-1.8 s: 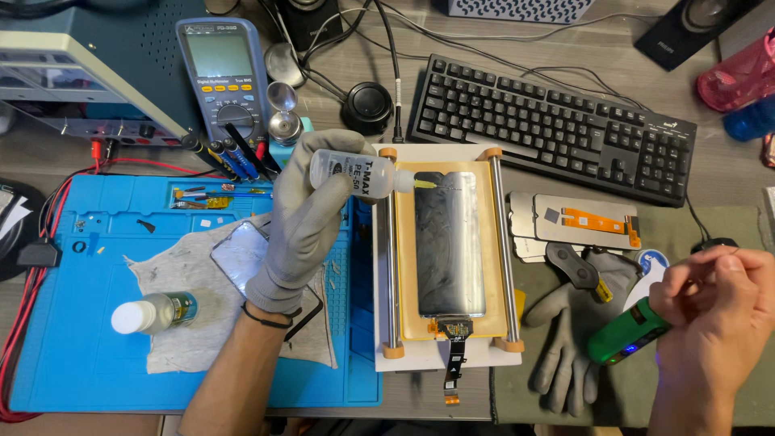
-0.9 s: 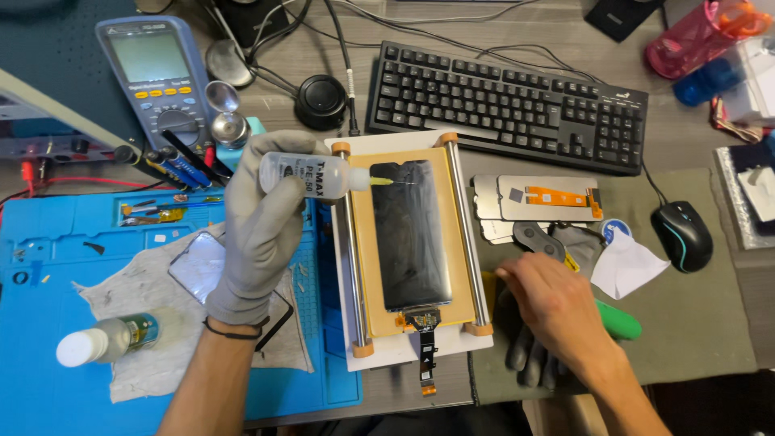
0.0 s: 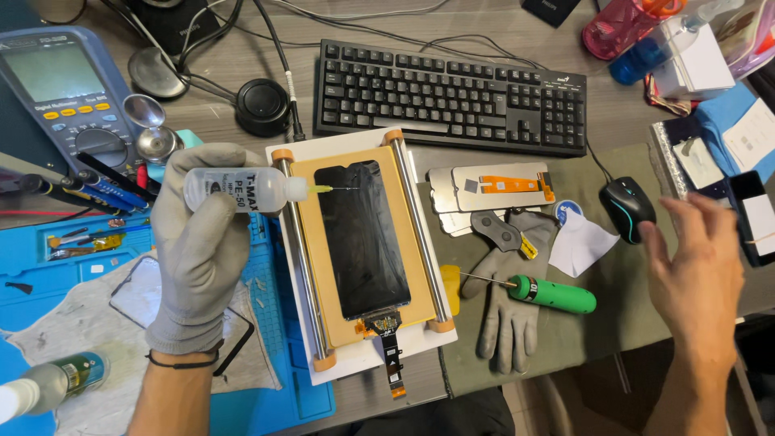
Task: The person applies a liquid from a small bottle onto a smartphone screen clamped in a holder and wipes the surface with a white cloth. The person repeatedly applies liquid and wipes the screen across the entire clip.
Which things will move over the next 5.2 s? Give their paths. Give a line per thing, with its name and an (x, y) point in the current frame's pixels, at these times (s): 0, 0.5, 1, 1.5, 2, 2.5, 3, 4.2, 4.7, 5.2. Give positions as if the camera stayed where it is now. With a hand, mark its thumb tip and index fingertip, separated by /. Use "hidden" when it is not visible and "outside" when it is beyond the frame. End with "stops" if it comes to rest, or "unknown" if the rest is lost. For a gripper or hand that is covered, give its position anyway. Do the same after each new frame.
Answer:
clear T-MAX needle bottle: (245, 190) (243, 188) (248, 188) (243, 188) (243, 189) (244, 189) (248, 191) (244, 189) (277, 187) (257, 183)
small white cloth: (580, 243) (580, 241) (544, 227) (399, 220) (393, 245) (460, 258) (532, 249) (475, 239) (460, 228) (406, 192)
left hand: (229, 197)/(230, 157) (229, 196)/(228, 156) (230, 192)/(227, 152) (221, 190)/(221, 152) (223, 191)/(220, 152) (223, 193)/(223, 155) (225, 195)/(228, 154) (222, 191)/(223, 151) (280, 196)/(266, 160) (259, 188)/(250, 157)
right hand: (647, 229)/(665, 202) (599, 257)/(604, 245) (563, 183)/(585, 200) (433, 200)/(434, 186) (448, 226)/(424, 210) (556, 194)/(514, 201) (524, 236)/(552, 202) (478, 247)/(484, 217) (484, 227)/(486, 208) (430, 190)/(424, 173)

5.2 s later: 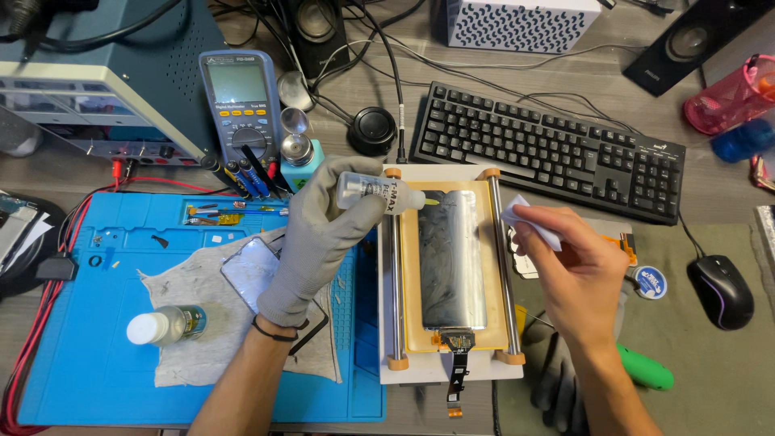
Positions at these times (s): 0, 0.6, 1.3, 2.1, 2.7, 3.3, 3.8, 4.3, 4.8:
clear T-MAX needle bottle: (378, 194) (378, 191) (340, 167) (333, 168) (330, 168) (331, 168) stops
small white cloth: (527, 222) (515, 214) (478, 203) (468, 204) (468, 201) (464, 200) (452, 195) (463, 192) (483, 196)
left hand: (380, 198)/(376, 172) (381, 196)/(376, 170) (326, 167)/(336, 150) (313, 168)/(325, 137) stops
right hand: (521, 228)/(519, 211) (506, 223)/(505, 210) (482, 215)/(482, 197) (478, 216)/(475, 208) (473, 217)/(477, 211) (463, 217)/(476, 211) (455, 212)/(463, 207) (460, 209)/(467, 205) (488, 212)/(491, 210)

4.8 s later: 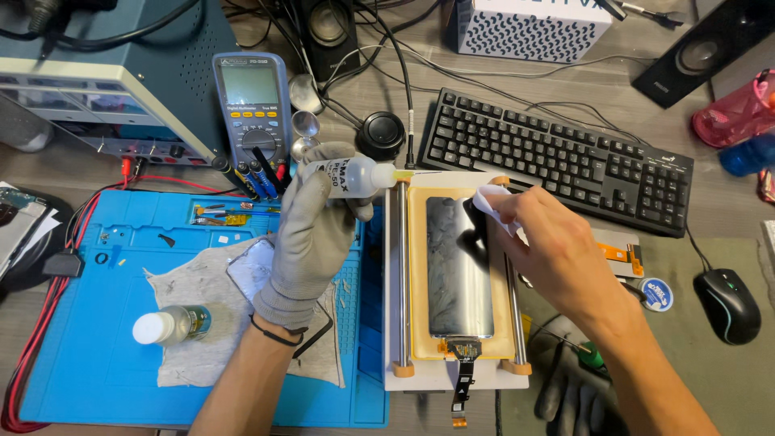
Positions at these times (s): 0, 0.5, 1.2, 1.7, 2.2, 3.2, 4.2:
clear T-MAX needle bottle: (346, 177) (349, 176) (416, 218) (413, 224) (414, 225) (373, 201) (372, 198)
small white cloth: (494, 205) (500, 255) (553, 265) (556, 260) (533, 246) (495, 248) (493, 225)
left hand: (325, 174)/(341, 145) (325, 174)/(341, 148) (420, 226)/(417, 197) (422, 231)/(417, 201) (417, 233)/(414, 200) (364, 204)/(369, 172) (360, 194)/(368, 171)
right hand: (498, 221)/(502, 219) (509, 270)/(499, 250) (556, 277)/(565, 271) (562, 275)/(585, 281) (537, 263)/(566, 269) (506, 272)/(514, 267) (500, 246)/(513, 245)

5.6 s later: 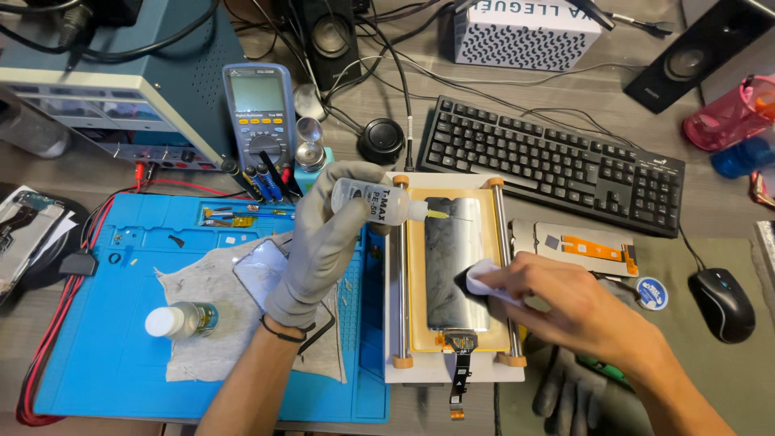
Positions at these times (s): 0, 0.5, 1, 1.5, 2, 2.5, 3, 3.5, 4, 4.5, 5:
clear T-MAX needle bottle: (377, 202) (402, 222) (405, 224) (390, 208) (380, 204) (383, 202) (385, 205) (385, 203) (389, 234) (387, 250) (377, 210)
small white cloth: (483, 277) (519, 289) (528, 275) (484, 236) (479, 235) (479, 242) (480, 245) (481, 231) (485, 236) (480, 280) (484, 278)
left hand: (369, 202)/(374, 175) (400, 226)/(403, 200) (406, 231)/(407, 202) (383, 210)/(388, 185) (372, 200)/(378, 178) (372, 196)/(379, 176) (377, 199)/(381, 179) (374, 197)/(381, 176) (388, 241)/(399, 213) (391, 250)/(398, 229) (383, 213)/(385, 189)
right hand: (505, 303)/(484, 283) (532, 310)/(548, 312) (537, 295)/(563, 300) (489, 257)/(496, 247) (504, 262)/(492, 252) (501, 269)/(512, 277) (510, 272)/(497, 263) (496, 264)/(482, 238) (512, 260)/(506, 262) (505, 305)/(500, 304) (513, 304)/(523, 316)

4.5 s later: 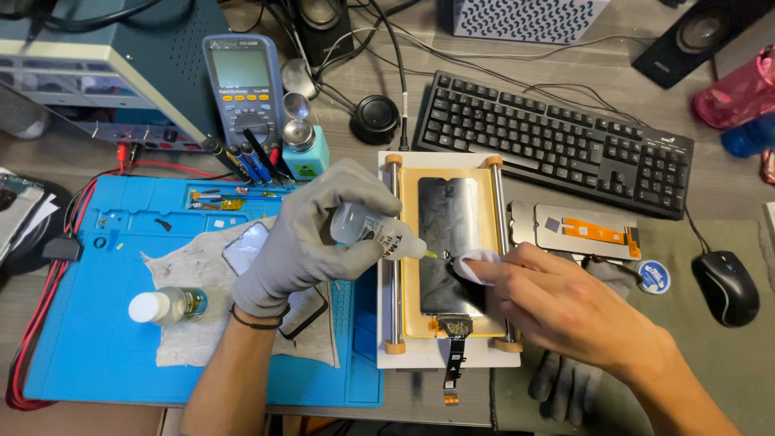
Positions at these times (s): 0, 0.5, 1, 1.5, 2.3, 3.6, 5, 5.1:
clear T-MAX needle bottle: (378, 234) (368, 191) (354, 185) (345, 182) (344, 181) (338, 177) stops
small white cloth: (476, 265) (480, 264) (471, 247) (439, 210) (436, 193) (430, 207) (439, 260) (446, 262)
left hand: (382, 233)/(390, 210) (374, 194)/(376, 168) (347, 191)/(355, 156) (336, 183)/(340, 149) (332, 182)/(339, 149) (323, 177)/(332, 144) (329, 182)/(338, 147) (317, 184)/(335, 146)
right hand: (502, 292)/(497, 290) (511, 290)/(520, 303) (504, 266)/(492, 266) (474, 255)/(439, 211) (468, 224)/(442, 203) (466, 245)/(441, 224) (479, 319)/(486, 308) (489, 318)/(488, 304)

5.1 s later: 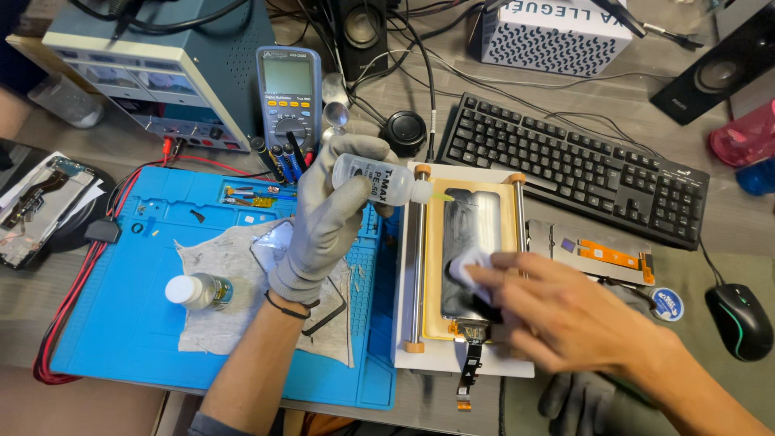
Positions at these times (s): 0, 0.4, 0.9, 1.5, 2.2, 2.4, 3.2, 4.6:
clear T-MAX needle bottle: (379, 182) (381, 182) (386, 188) (398, 226) (401, 231) (400, 229) (367, 190) (372, 193)
small white cloth: (470, 269) (460, 287) (458, 295) (604, 273) (608, 350) (611, 329) (501, 283) (471, 278)
left hand: (363, 182)/(377, 151) (368, 180)/(380, 152) (380, 188)/(388, 157) (395, 231)/(412, 208) (399, 234)/(417, 212) (401, 228)/(416, 207) (350, 188)/(370, 158) (361, 191)/(377, 163)
right hand: (509, 325)/(508, 312) (503, 338)/(511, 336) (502, 338)/(510, 331) (554, 279)/(606, 311) (611, 331)/(617, 350) (589, 315)/(623, 320) (484, 291)/(489, 285) (470, 283)/(459, 275)

